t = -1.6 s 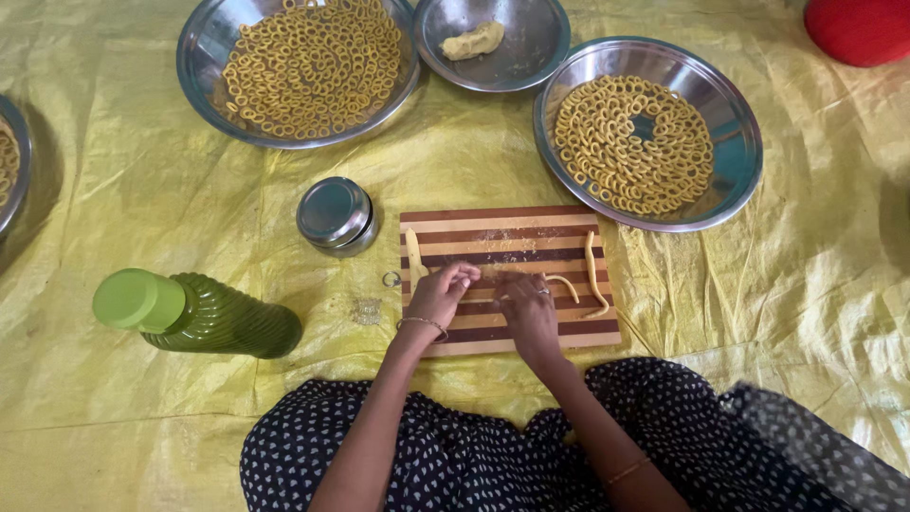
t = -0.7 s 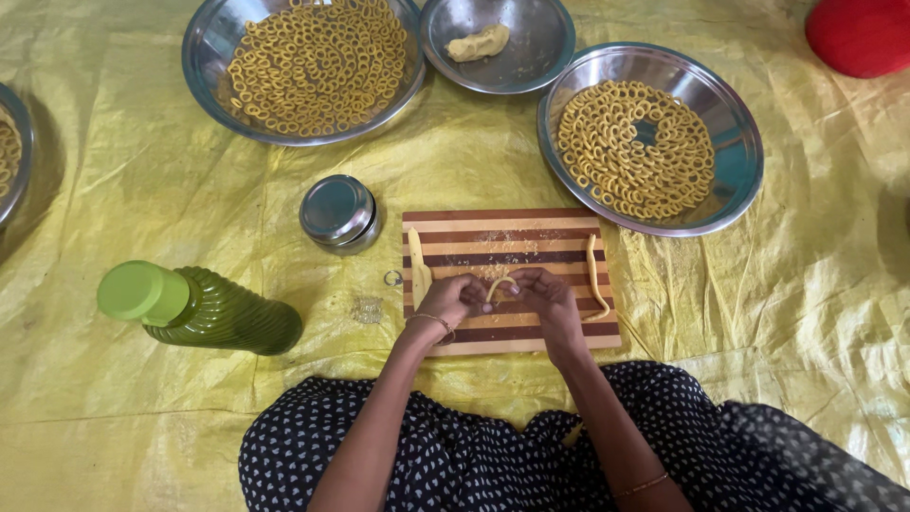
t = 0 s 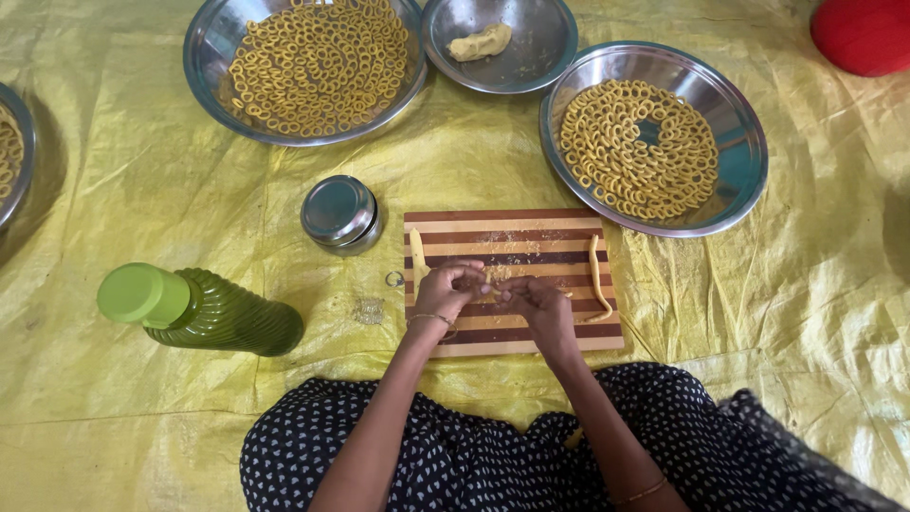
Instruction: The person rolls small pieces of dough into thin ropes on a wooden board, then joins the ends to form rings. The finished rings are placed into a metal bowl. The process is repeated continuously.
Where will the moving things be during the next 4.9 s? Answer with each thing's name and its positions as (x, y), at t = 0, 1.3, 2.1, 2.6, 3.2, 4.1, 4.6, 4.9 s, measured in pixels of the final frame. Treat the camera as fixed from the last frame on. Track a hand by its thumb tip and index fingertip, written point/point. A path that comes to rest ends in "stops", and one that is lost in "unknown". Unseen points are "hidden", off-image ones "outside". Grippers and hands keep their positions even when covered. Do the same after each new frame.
small dough ring: hidden (471, 263) (466, 260) (467, 258) (488, 285) (651, 126) (643, 133) hidden
left hand: (492, 290)/(486, 284) (473, 271)/(474, 267) (462, 259)/(467, 259) (470, 267)/(473, 262) (481, 287)/(482, 279) (375, 227)/(379, 222) (389, 225)/(391, 220) (395, 219)/(399, 217)
right hand: (507, 296)/(503, 286) (513, 293)/(499, 283) (499, 307)/(492, 288) (501, 304)/(492, 286) (498, 288)/(493, 274) (659, 128)/(659, 123) (661, 130)/(652, 122) (615, 176)/(626, 160)

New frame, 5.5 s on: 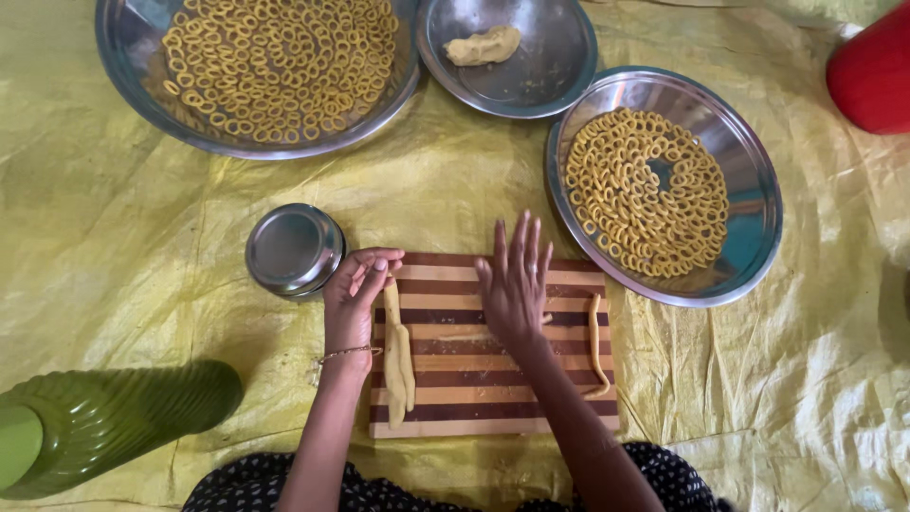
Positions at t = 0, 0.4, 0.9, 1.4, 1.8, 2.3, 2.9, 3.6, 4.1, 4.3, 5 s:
thin dough rope: (491, 336) (498, 365) (511, 351) (505, 348) (510, 389) (502, 329) (512, 378) (503, 358) (508, 378) (514, 367) (500, 331)
left hand: (384, 259)/(394, 255) (380, 258)/(390, 254) (385, 258)/(396, 256) (385, 260)/(394, 257) (391, 264)/(399, 262) (394, 262)/(404, 261) (398, 267)/(408, 265) (396, 265)/(408, 262) (452, 307)/(458, 299) (470, 352)/(485, 348) (483, 343)/(484, 332)
right hand: (480, 257)/(502, 216) (489, 314)/(509, 269) (437, 319)/(462, 275) (431, 315)/(454, 269) (516, 363)/(541, 320) (497, 251)/(519, 213) (464, 362)/(486, 316) (449, 332)/(469, 286) (504, 377)/(498, 379) (513, 365)/(507, 364) (512, 353)/(512, 340)

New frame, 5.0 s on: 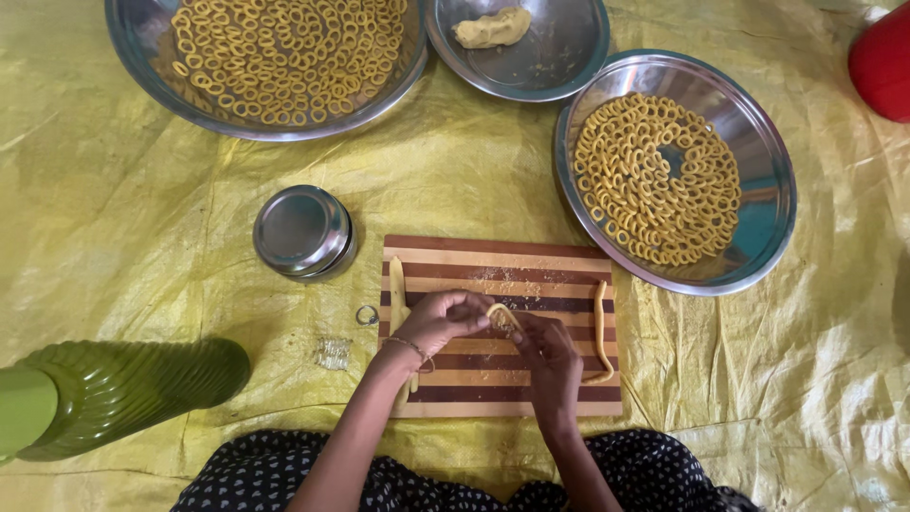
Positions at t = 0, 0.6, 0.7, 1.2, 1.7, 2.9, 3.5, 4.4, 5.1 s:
thin dough rope: (506, 313) (498, 315) (498, 315) (499, 318) (496, 312) (506, 314) (490, 310) (493, 321) (474, 330)
small dough ring: hidden hidden hidden hidden hidden hidden hidden (487, 308) (467, 287)
left hand: (489, 324)/(490, 313) (490, 320)/(494, 312) (490, 318)/(495, 312) (491, 325)/(499, 316) (475, 302)/(487, 312) (478, 324)/(484, 321) (486, 318)/(485, 307) (478, 317)/(486, 309) (463, 289)/(468, 278)
right hand: (518, 335)/(518, 323) (501, 334)/(506, 316) (500, 332)/(505, 315) (505, 329)/(510, 314) (510, 336)/(513, 316) (527, 320)/(532, 305) (500, 328)/(501, 315) (502, 322)/(507, 307) (524, 286)/(523, 266)

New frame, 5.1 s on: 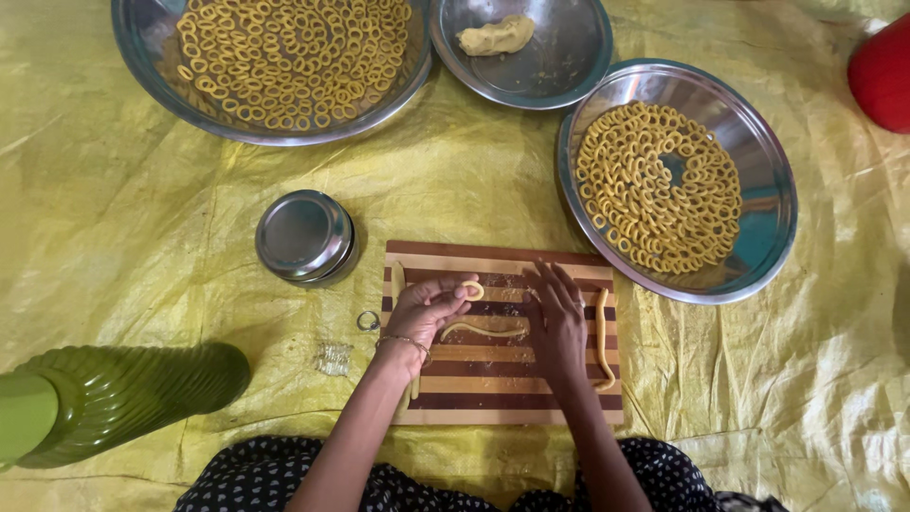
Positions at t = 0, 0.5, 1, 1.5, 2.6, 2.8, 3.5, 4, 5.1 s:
small dough ring: (472, 290) (452, 283) (456, 289) (451, 287) (452, 279) (460, 281) (458, 281) (456, 285) (454, 290)
left hand: (469, 292)/(474, 281) (451, 283)/(456, 283) (442, 281)/(458, 289) (430, 276)/(455, 282) (456, 294)/(458, 289) (457, 293)/(463, 287) (456, 288)/(458, 288) (454, 286)/(457, 285) (447, 278)/(457, 289)

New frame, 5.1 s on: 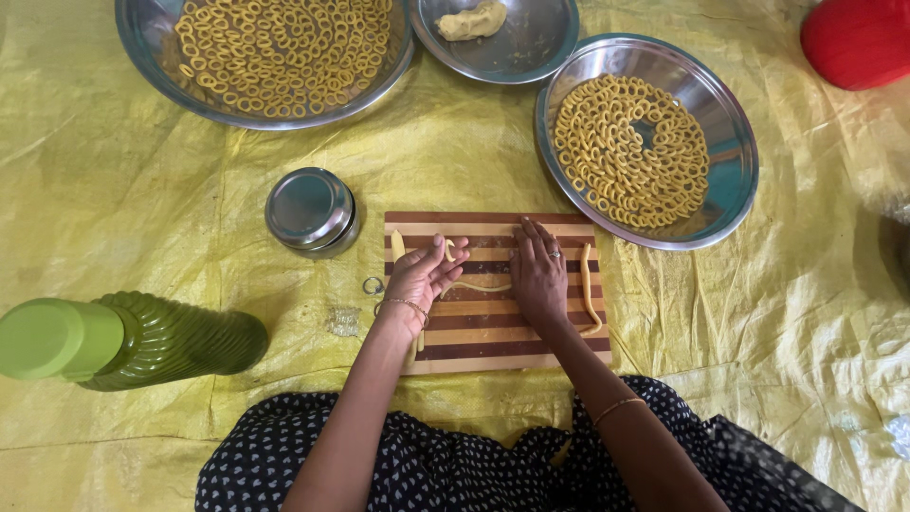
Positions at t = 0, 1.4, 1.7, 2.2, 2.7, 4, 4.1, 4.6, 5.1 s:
thin dough rope: (476, 287) (476, 287) (476, 287) (476, 287) (476, 287) (504, 309) (508, 320) (502, 292) (479, 276)
small dough ring: (449, 250) (483, 266) (529, 236) hidden hidden hidden hidden hidden hidden
left hand: (442, 239)/(452, 250) (483, 283)/(488, 277) (461, 253)/(465, 248) (436, 236)/(445, 228) (437, 235)/(445, 224) (417, 223)/(423, 213) (420, 224)/(426, 215) (425, 224)/(431, 216) (428, 222)/(436, 216)
right hand: (515, 250)/(520, 228) (488, 270)/(480, 258) (544, 236)/(522, 230) (651, 124)/(650, 119) (663, 115)/(657, 108) (425, 257)/(441, 216) (430, 279)/(445, 237) (437, 229)/(453, 192) (494, 281)/(493, 268)

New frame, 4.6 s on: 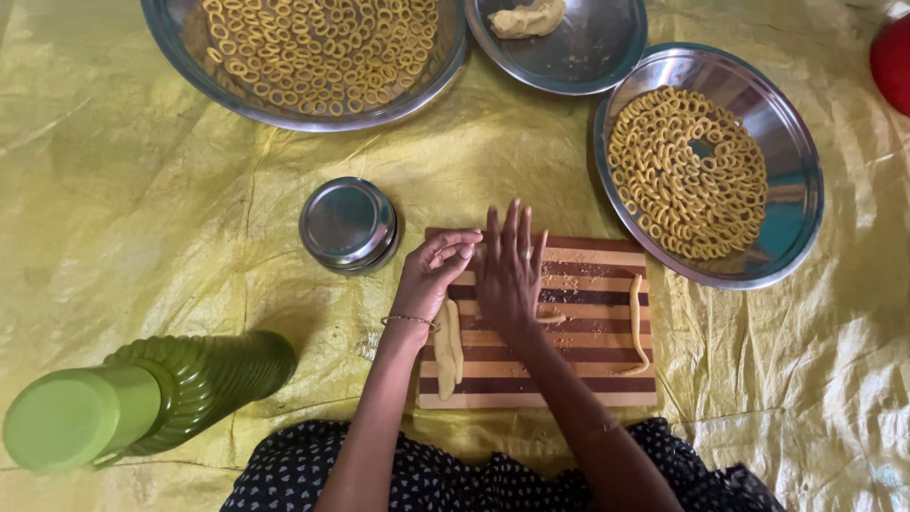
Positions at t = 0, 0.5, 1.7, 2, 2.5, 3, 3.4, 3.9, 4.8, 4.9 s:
thin dough rope: (542, 320) (518, 300) (539, 283) (523, 295) (522, 302) (528, 328) (540, 309) (491, 346) stops
small dough ring: hidden hidden hidden hidden hidden (523, 293) (507, 288) (487, 258) (479, 267) (472, 261)
left hand: (472, 250)/(477, 239) (475, 248)/(482, 239) (512, 312)/(518, 300) (508, 292)/(508, 284) (516, 298)/(518, 293) (522, 307)/(527, 289) (513, 292)/(511, 290) (469, 262)/(483, 255) (472, 269)/(480, 263) (477, 271)/(484, 262)
right hand: (478, 248)/(498, 209) (535, 309)/(535, 295) (573, 300)/(565, 286) (532, 319)/(527, 300) (529, 308)/(529, 301) (532, 307)/(533, 302) (542, 309)/(539, 296) (547, 288)/(543, 272) (545, 279)/(550, 261) (544, 279)/(549, 262)

